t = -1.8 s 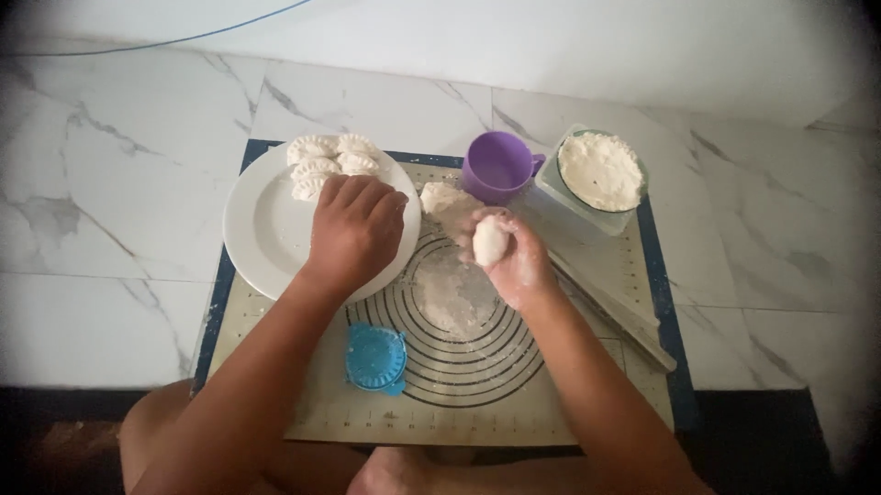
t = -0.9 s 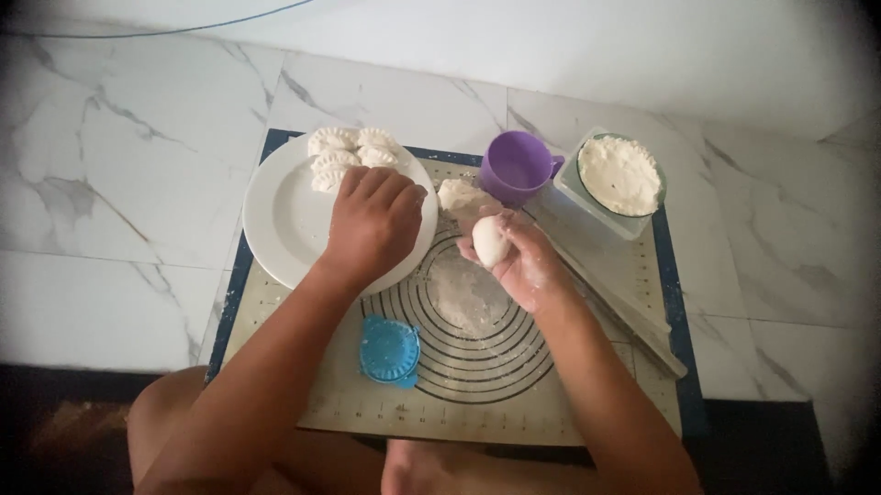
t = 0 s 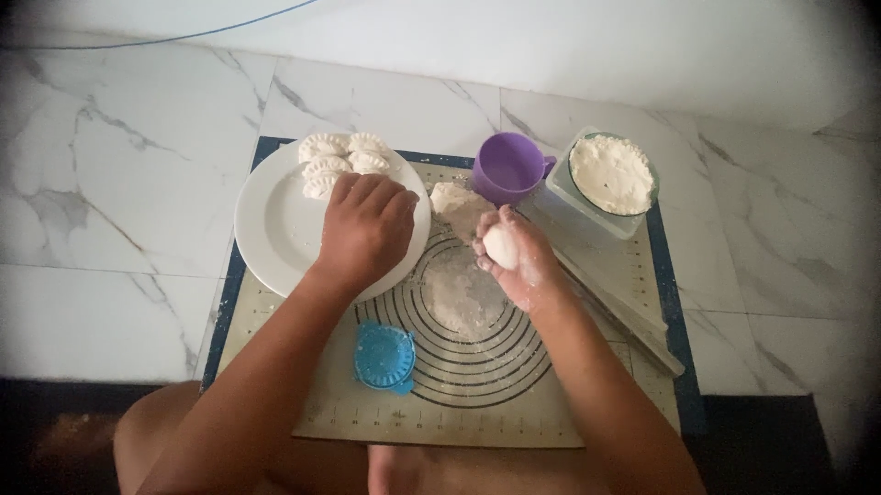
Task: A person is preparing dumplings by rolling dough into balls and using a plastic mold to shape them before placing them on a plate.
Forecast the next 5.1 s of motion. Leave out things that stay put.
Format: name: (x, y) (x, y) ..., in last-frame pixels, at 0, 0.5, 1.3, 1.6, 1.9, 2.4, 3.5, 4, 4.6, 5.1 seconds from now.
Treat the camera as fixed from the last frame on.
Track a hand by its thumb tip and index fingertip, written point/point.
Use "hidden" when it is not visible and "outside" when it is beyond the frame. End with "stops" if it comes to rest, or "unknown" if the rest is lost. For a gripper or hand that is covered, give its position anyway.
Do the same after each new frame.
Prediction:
small white dough ball: (501, 247) (506, 260) (511, 266) (498, 230) (522, 262) (507, 245) (511, 257) (498, 241) (496, 247) (511, 277)
right hand: (505, 209)/(486, 222) (504, 209)/(507, 247) (521, 206)/(509, 248) (514, 201)/(498, 200) (538, 199)/(529, 243) (501, 218)/(489, 211) (511, 207)/(510, 243) (506, 214)/(490, 211) (505, 220)/(494, 212) (526, 207)/(512, 259)

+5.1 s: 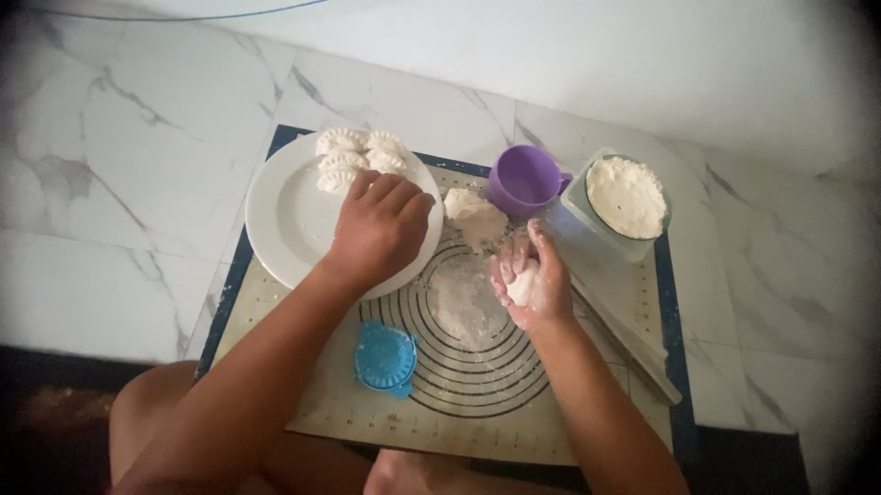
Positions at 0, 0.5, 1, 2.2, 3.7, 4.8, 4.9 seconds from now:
small white dough ball: (523, 286) (524, 260) (513, 251) (533, 271) (402, 210) (470, 242) (473, 243)
left hand: (425, 201)/(428, 202) (426, 203)/(427, 202) (424, 203)/(427, 205) (428, 204)/(431, 203) (415, 190)/(418, 188) (476, 250)/(466, 217) (475, 244)/(463, 214)
right hand: (544, 218)/(526, 268) (539, 220)/(516, 219) (530, 226)/(512, 216) (551, 220)/(533, 255) (555, 213)/(488, 217) (450, 264)/(477, 213) (456, 262)/(484, 219)

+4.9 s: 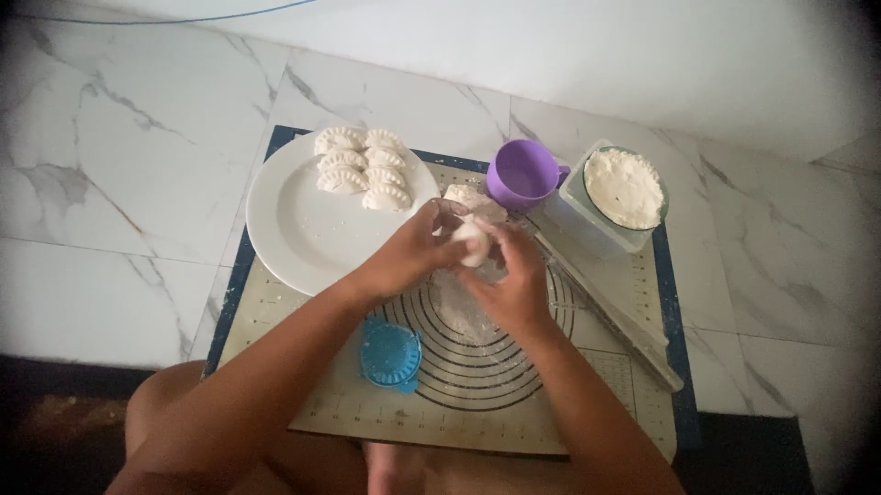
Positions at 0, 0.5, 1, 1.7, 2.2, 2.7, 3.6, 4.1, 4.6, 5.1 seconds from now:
small white dough ball: (469, 243) (548, 172) (536, 166) (588, 131) (531, 190) (522, 258) (528, 251) (522, 232) (514, 225) (521, 245)
left hand: (472, 245)/(459, 214) (428, 191)/(431, 183) (429, 193)/(433, 187) (423, 194)/(426, 189) (421, 189)/(425, 187) (417, 187)/(419, 187) stops
right hand: (453, 262)/(481, 220) (535, 187)/(566, 157) (530, 183)/(544, 163) (566, 138)/(610, 110) (557, 200)/(537, 165) (547, 201)/(522, 246) (561, 194)/(536, 238) (537, 200)/(529, 198) (562, 192)/(525, 189) (553, 195)/(520, 226)

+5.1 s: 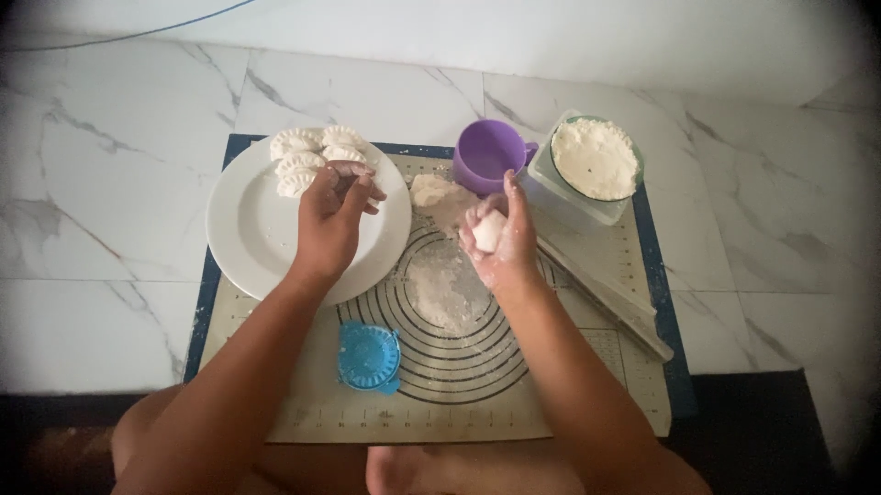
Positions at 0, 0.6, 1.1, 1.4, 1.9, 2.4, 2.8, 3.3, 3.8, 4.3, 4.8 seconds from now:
small white dough ball: (489, 231) (480, 219) (475, 211) (482, 219) (471, 211) (497, 229) (478, 196) (512, 230) (496, 211) (469, 208) (482, 220)
right hand: (517, 177)/(486, 211) (499, 182)/(475, 177) (506, 178)/(482, 180) (512, 185)/(485, 181) (513, 174)/(476, 176) (539, 176)/(503, 207) (502, 182)/(481, 163) (565, 175)/(514, 216) (511, 179)/(495, 168) (487, 185)/(476, 180) (522, 175)/(485, 188)

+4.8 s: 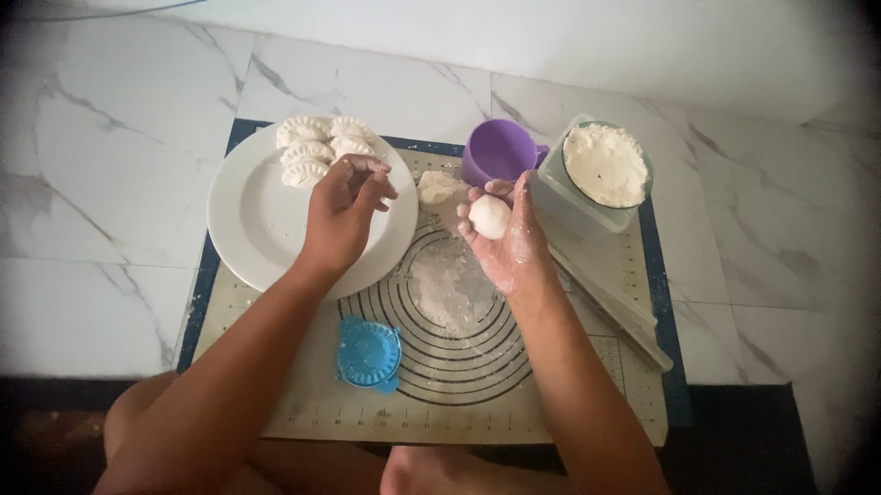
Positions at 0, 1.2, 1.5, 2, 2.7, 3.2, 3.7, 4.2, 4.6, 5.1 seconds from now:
small white dough ball: (490, 217) (481, 195) (496, 219) (487, 203) (516, 237) (503, 214) (496, 208) (507, 220) (519, 236) (502, 219)
right hand: (532, 173)/(494, 186) (500, 183)/(488, 163) (514, 185)/(502, 190) (507, 180)/(486, 164) (569, 176)/(529, 223) (524, 179)/(508, 175) (515, 179)/(499, 174) (510, 198)/(514, 189) (556, 174)/(527, 215) (536, 172)/(503, 193)

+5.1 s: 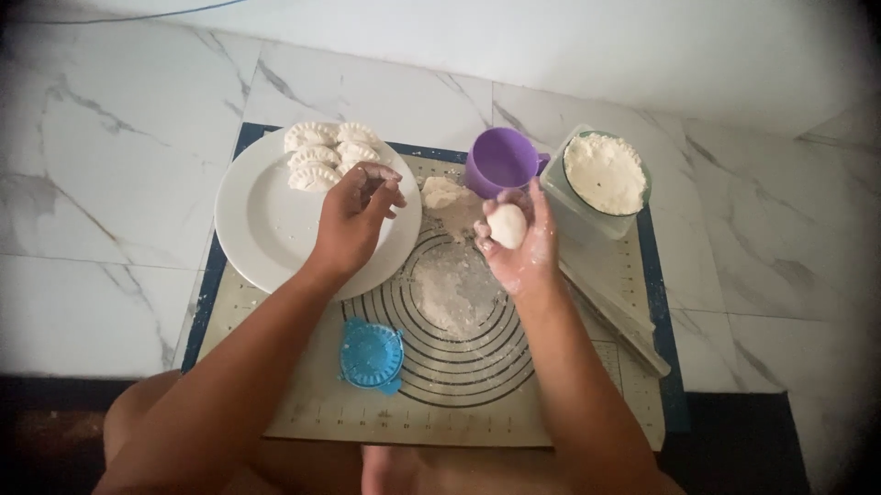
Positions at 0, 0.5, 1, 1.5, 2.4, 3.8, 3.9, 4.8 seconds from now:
small white dough ball: (507, 226) (495, 215) (513, 240) (451, 230) (438, 234) (448, 228) stops
left hand: (391, 186)/(398, 182) (388, 185)/(396, 182) (392, 187)/(401, 184) (441, 226)/(453, 204) (453, 248)/(450, 224) (446, 226)/(445, 203) (446, 224)/(444, 204) (449, 234)/(442, 204)
right hand: (540, 181)/(508, 200) (518, 194)/(497, 184) (551, 187)/(509, 222) (425, 254)/(443, 208) (425, 252)/(439, 209) (432, 244)/(457, 203) (437, 243)/(467, 196) (459, 220)/(464, 216)

